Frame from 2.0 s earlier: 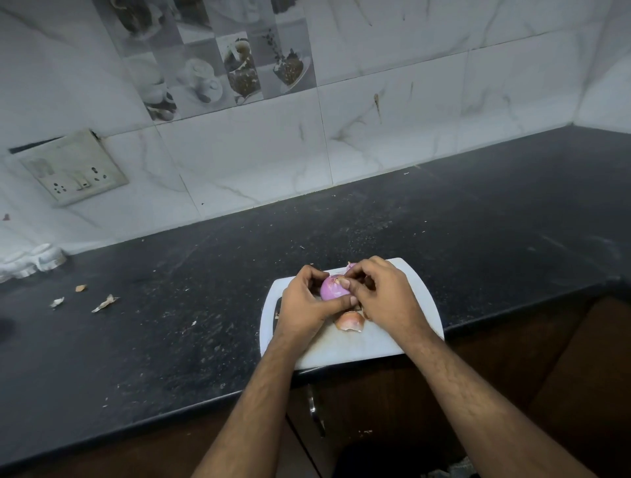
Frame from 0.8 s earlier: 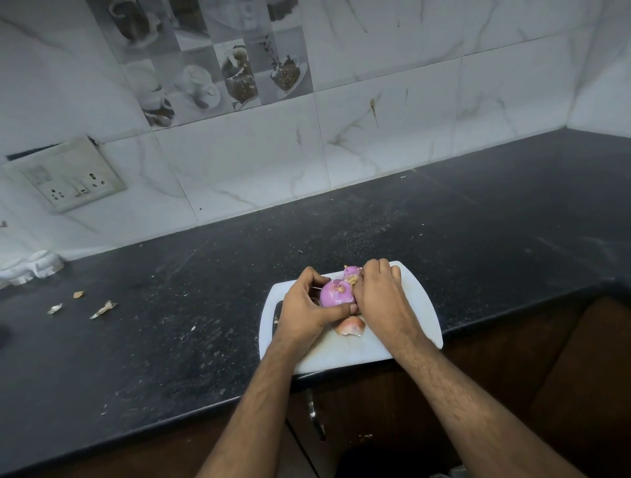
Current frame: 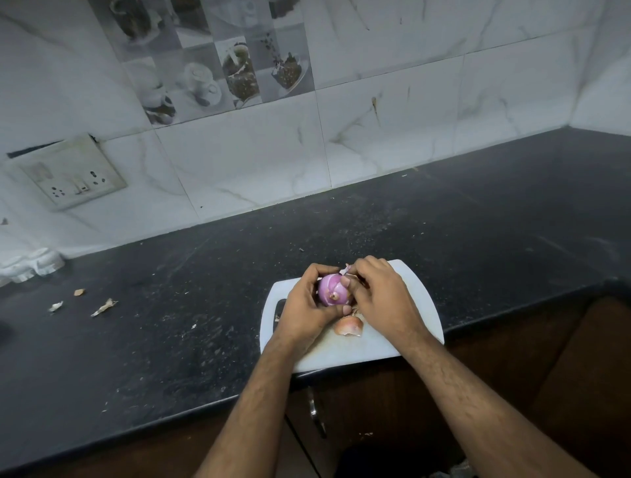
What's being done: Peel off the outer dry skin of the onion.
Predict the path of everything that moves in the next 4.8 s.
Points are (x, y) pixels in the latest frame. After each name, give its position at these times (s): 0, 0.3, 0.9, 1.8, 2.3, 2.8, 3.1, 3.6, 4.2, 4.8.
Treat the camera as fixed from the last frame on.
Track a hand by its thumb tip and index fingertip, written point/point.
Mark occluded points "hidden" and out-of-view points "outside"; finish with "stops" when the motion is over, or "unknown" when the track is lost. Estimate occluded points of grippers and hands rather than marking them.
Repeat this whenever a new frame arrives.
left hand: (353, 311)/(338, 277) (350, 313)/(333, 281) (351, 304)/(328, 277) (351, 306)/(326, 283) (349, 294)/(334, 271) stops
right hand: (347, 278)/(350, 280) (364, 269)/(366, 273) (339, 284)/(337, 271) (348, 285)/(343, 278) (348, 283)/(346, 278) (348, 284)/(346, 279) (349, 285)/(353, 286) (355, 279)/(350, 271) (346, 282)/(343, 279) (343, 292)/(352, 289)

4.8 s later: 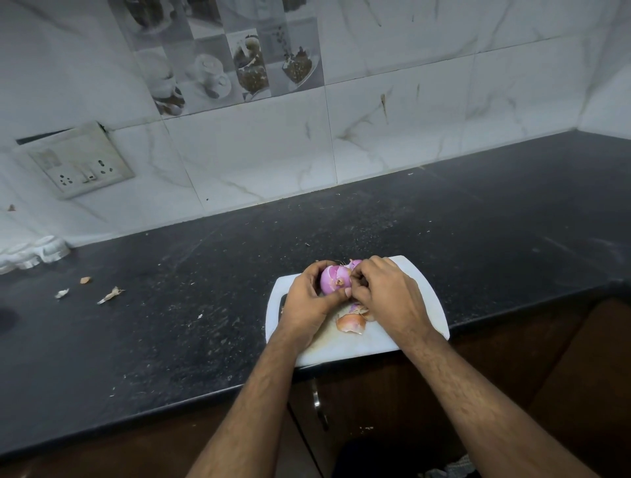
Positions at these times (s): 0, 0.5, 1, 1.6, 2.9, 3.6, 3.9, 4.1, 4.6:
left hand: (355, 292)/(338, 270) (356, 293)/(338, 268) (355, 298)/(336, 271) (345, 298)/(332, 272) (334, 286)/(342, 266) (353, 294)/(344, 263) stops
right hand: (350, 286)/(359, 283) (350, 269)/(354, 268) (363, 266)/(368, 271) (348, 277)/(346, 271) (345, 288)/(342, 269) (354, 281)/(350, 279) (353, 280)/(346, 274) (355, 278)/(351, 274) (364, 281)/(353, 278)

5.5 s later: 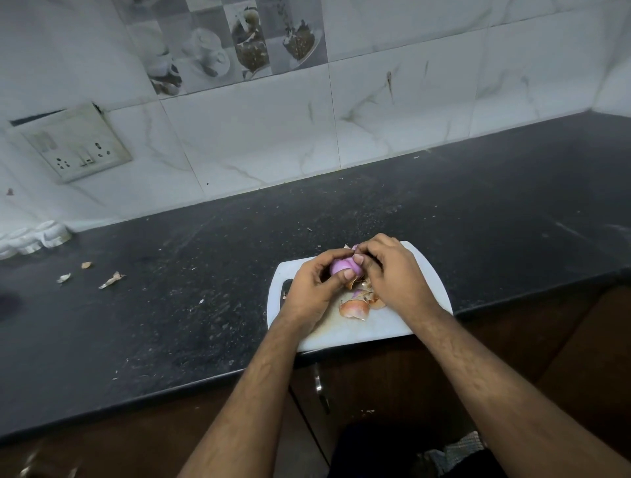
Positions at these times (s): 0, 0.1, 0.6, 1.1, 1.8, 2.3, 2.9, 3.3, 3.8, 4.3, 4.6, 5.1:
left hand: (351, 270)/(352, 252) (351, 271)/(353, 252) (345, 260)/(348, 252) (344, 257)/(346, 253) (331, 255)/(344, 256) (332, 253)/(346, 256) (330, 253)/(344, 255) (333, 252)/(345, 254) (334, 254)/(346, 258) (336, 251)/(348, 254) (334, 249)/(348, 253) (336, 248)/(338, 260)
right hand: (359, 253)/(356, 254) (360, 253)/(357, 256) (364, 255)/(358, 258) (354, 262)/(349, 249) (350, 263)/(345, 254) (350, 261)/(345, 259) (353, 263)/(346, 253) (353, 264)/(348, 256) (349, 262)/(345, 258) (362, 265)/(351, 262) (363, 265)/(352, 261) (362, 260)/(357, 259)

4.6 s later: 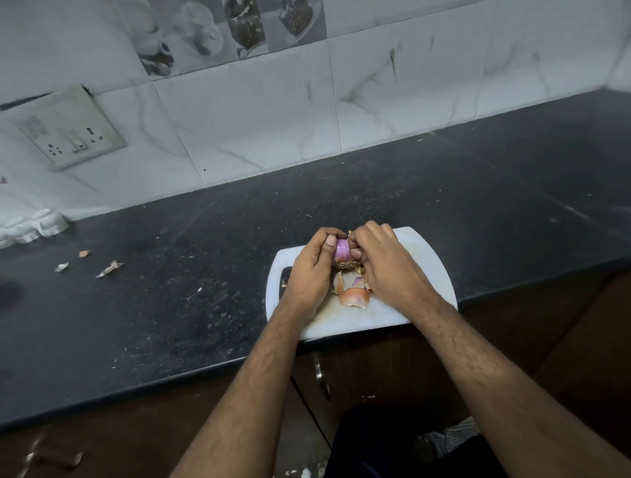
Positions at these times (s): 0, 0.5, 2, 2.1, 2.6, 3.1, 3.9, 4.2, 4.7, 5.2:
left hand: (333, 235)/(348, 240) (335, 235)/(337, 247) (332, 232)/(331, 256) (328, 231)/(328, 255) (322, 232)/(328, 252) (317, 248)/(334, 246) (318, 249)/(336, 252) (322, 236)/(334, 252) (327, 232)/(329, 253) (332, 241)/(347, 249)
right hand: (363, 252)/(352, 248) (363, 247)/(357, 246) (348, 259)/(347, 261) (348, 262)/(347, 264) (355, 250)/(357, 251) (348, 260)/(348, 256) (349, 257)/(348, 257) (354, 255)/(347, 254) (353, 258)/(347, 257) (346, 247)/(344, 246)

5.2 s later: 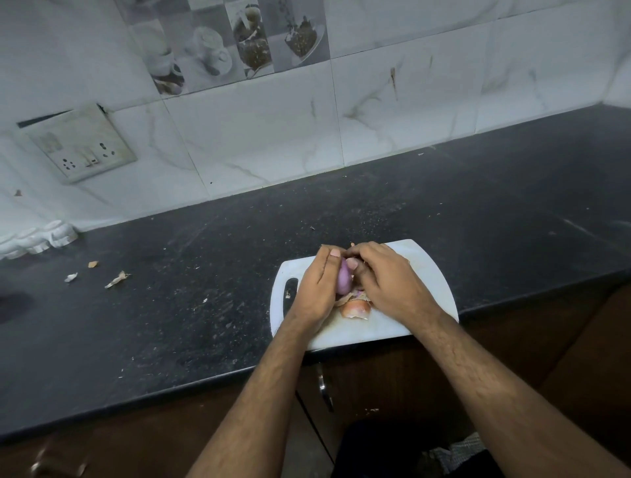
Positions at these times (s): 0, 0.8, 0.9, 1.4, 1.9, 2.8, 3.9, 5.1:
purple onion: (344, 276) (342, 277) (343, 277) (343, 274) (340, 275) (339, 276) (327, 265) (338, 271)
left hand: (335, 253)/(349, 261) (329, 254)/(343, 260) (330, 254)/(344, 260) (330, 251)/(343, 257) (329, 251)/(344, 257) (333, 251)/(348, 260) (313, 243)/(327, 250) (332, 249)/(348, 256)
right hand: (349, 260)/(347, 258) (347, 266)/(352, 273) (347, 266)/(353, 274) (347, 270)/(355, 277) (346, 269)/(356, 281) (342, 272)/(351, 281) (361, 248)/(370, 268) (343, 268)/(356, 279)

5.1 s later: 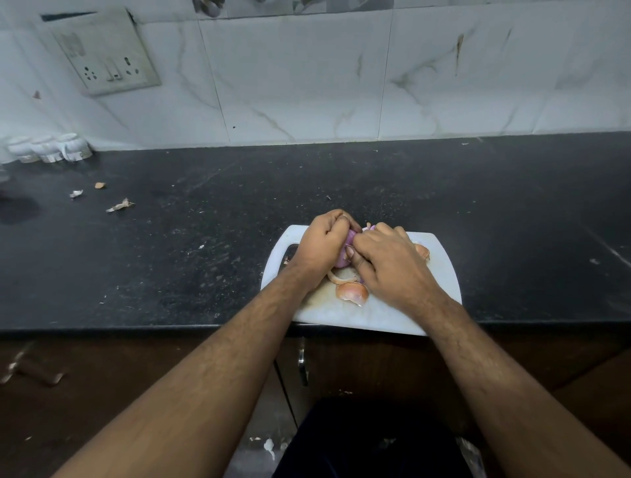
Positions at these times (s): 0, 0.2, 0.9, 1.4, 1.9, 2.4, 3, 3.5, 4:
purple onion: (345, 248) (346, 249) (345, 246) (348, 247) (348, 247) (346, 244) (349, 245) (346, 236) (344, 234)
left hand: (345, 223)/(359, 234) (345, 224)/(360, 235) (340, 221)/(353, 231) (350, 207)/(362, 234) (346, 205)/(361, 236) (346, 202)/(359, 234) (344, 206)/(361, 237) (342, 197)/(359, 227) (339, 197)/(357, 224)
right hand: (351, 246)/(362, 260) (352, 247)/(362, 259) (360, 236)/(368, 251) (365, 240)/(369, 251) (358, 238)/(375, 262) (364, 242)/(369, 254) (361, 259)/(371, 266) (350, 255)/(355, 269) (363, 237)/(372, 231)

